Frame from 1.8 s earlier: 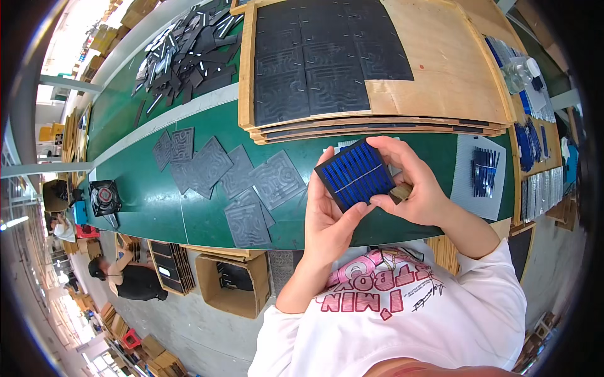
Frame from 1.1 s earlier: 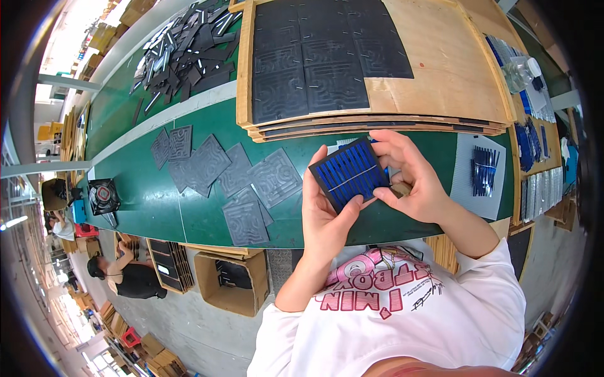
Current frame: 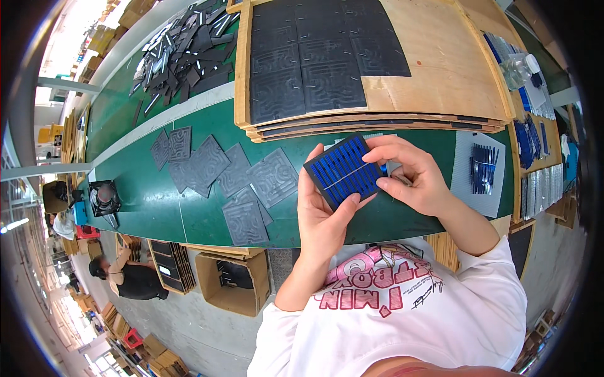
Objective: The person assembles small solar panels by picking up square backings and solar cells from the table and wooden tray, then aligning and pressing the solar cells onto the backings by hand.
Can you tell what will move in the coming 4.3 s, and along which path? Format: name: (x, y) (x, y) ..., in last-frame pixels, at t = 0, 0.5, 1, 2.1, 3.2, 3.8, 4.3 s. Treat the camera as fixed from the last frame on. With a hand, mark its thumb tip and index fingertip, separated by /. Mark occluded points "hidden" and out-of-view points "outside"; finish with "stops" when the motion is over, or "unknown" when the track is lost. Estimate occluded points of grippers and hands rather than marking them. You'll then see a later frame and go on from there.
small solar panel with black backing: (344, 173) (354, 171) (362, 178) (404, 145) (389, 83) stops
black square backing: (274, 177) (274, 177) (274, 177) (274, 177) (358, 204) (357, 200) (293, 186)
small olive blade tool: (401, 179) (397, 178) (412, 156) (432, 148) (405, 183) (396, 181) (390, 179)
right hand: (381, 187)/(368, 161) (374, 186)/(370, 130) (382, 178)/(378, 130) (407, 188)/(391, 104) (376, 197)/(375, 179) (366, 224)/(372, 206) (374, 190)/(367, 156)

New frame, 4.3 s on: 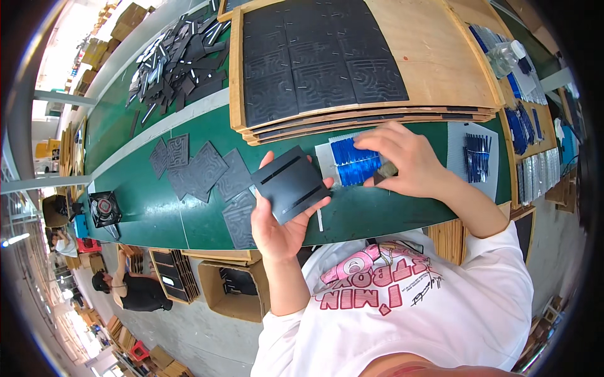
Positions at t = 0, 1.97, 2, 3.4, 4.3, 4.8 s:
black square backing: (291, 185) (290, 185) (288, 184) (296, 182) (351, 179) (351, 180)
string of blue solar cells: (357, 160) (478, 156) stops
string of blue solar cells: hidden (359, 159) (359, 159) (358, 162) (356, 178) (355, 178)
small olive blade tool: (385, 172) (469, 173) (460, 175) (386, 174) (390, 188) (390, 189)
left hand: (258, 197)/(268, 153) (314, 216)/(270, 159) (313, 216)/(269, 158) (314, 211)/(274, 156) (361, 214)/(333, 144) (364, 214)/(333, 144)
right hand: (370, 185)/(361, 152) (444, 176)/(454, 138) (435, 179)/(442, 141) (375, 185)/(357, 147) (375, 201)/(356, 158) (376, 202)/(355, 159)

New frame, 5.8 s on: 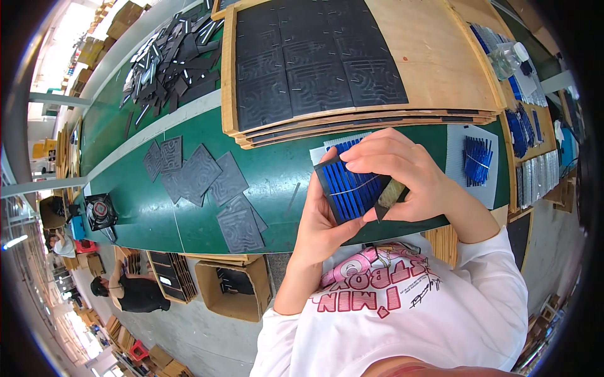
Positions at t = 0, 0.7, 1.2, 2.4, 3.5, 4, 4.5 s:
black square backing: (351, 188) (353, 186) (345, 178) (354, 179) (360, 172) (368, 177) (390, 4)
string of blue solar cells: (355, 188) (354, 186) (346, 179) (355, 180) (360, 174) (368, 178) hidden
small olive blade tool: (389, 197) (389, 196) (410, 174) (393, 165) (412, 154) (402, 190) (408, 7)
left hand: (369, 224)/(333, 150) (349, 205)/(331, 151) (356, 204)/(321, 149) (349, 194)/(333, 153) (332, 191)/(336, 184) (338, 185)/(347, 182) (331, 219)/(346, 196)
right hand: (366, 212)/(354, 166) (376, 206)/(356, 166) (381, 190)/(372, 163) (367, 179)/(362, 127) (385, 166)/(380, 131) (385, 244)/(350, 134) (401, 20)/outside

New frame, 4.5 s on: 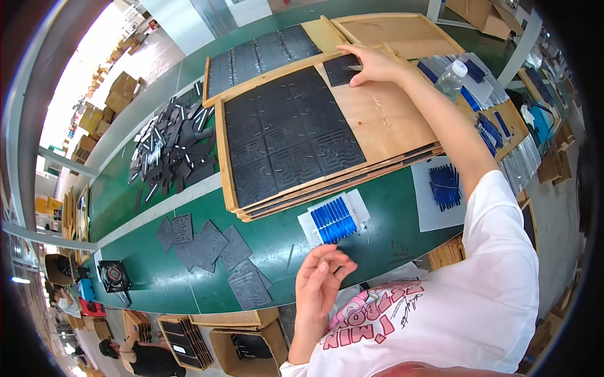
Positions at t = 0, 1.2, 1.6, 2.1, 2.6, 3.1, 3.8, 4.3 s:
black square backing: (249, 289) (261, 274) (330, 265) (315, 254) (289, 259) (285, 255) (327, 243) (326, 243)
string of blue solar cells: (333, 221) (333, 221) (333, 221) (333, 221) (333, 221) (330, 222) (323, 243) (323, 243)
small olive blade tool: (357, 68) (367, 219) (364, 221) (360, 223) (357, 224) (354, 226) (359, 238) (360, 239)
left hand: (321, 267)/(330, 247) (287, 282)/(232, 269) (296, 261)/(344, 246) (281, 250)/(314, 223) (272, 274)/(277, 233) (308, 278)/(265, 236) (347, 268)/(309, 217) (345, 268)/(308, 216)
right hand: (354, 83)/(336, 47) (353, 230)/(333, 205) (330, 253)/(329, 237) (349, 296)/(346, 287) (348, 234)/(334, 209) (349, 236)/(329, 210) (349, 260)/(327, 227) (350, 259)/(326, 226)

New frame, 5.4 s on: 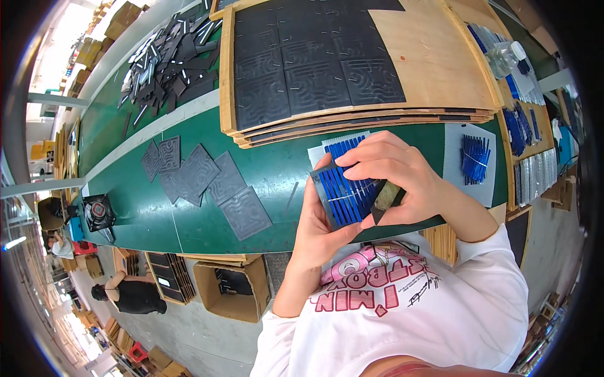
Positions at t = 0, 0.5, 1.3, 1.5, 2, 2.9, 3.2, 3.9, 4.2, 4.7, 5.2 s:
black square backing: (347, 195) (348, 193) (346, 192) (344, 186) (341, 180) (356, 179) (351, 181) (346, 177) (349, 177) (351, 178) (378, 177)
string of blue solar cells: (350, 194) (351, 193) (348, 192) (346, 186) (341, 181) (355, 180) (351, 182) (348, 178) (350, 179) (352, 180) (377, 177)
small olive blade tool: (385, 199) (385, 198) (386, 198) (401, 180) (390, 175) (380, 173) (397, 155) (408, 157) (405, 154) (407, 153) hidden
left hand: (363, 228)/(328, 156) (366, 224)/(328, 154) (365, 224)/(325, 152) (359, 220)/(321, 154) (347, 200)/(314, 154) (348, 199)/(332, 156) unknown

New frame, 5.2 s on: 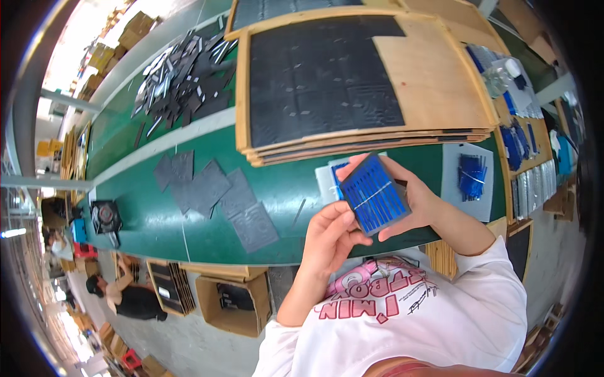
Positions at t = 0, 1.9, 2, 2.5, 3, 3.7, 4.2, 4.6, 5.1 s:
black square backing: (374, 194) (387, 45) stops
black square backing: (254, 227) (327, 242) (334, 234) (357, 234) (353, 229) (348, 225) (340, 222) (317, 211) (291, 217)
small olive blade tool: hidden (372, 219) (373, 211) (369, 207) (377, 217) hidden hidden (366, 278) (373, 196)
left hand: (343, 217)/(354, 205) (323, 258)/(306, 219) (329, 246)/(316, 193) (328, 220)/(374, 216) (324, 214)/(365, 203) (324, 212)/(354, 192) (310, 209)/(341, 184) (276, 208)/(305, 176) (310, 252)/(273, 186)
right hand: (383, 244)/(355, 155) (345, 236)/(335, 217) (348, 224)/(346, 206) (361, 222)/(367, 203) (362, 238)/(371, 215) (352, 249)/(355, 234) (348, 251)/(353, 231) (354, 277)/(354, 266) (361, 205)/(350, 168)

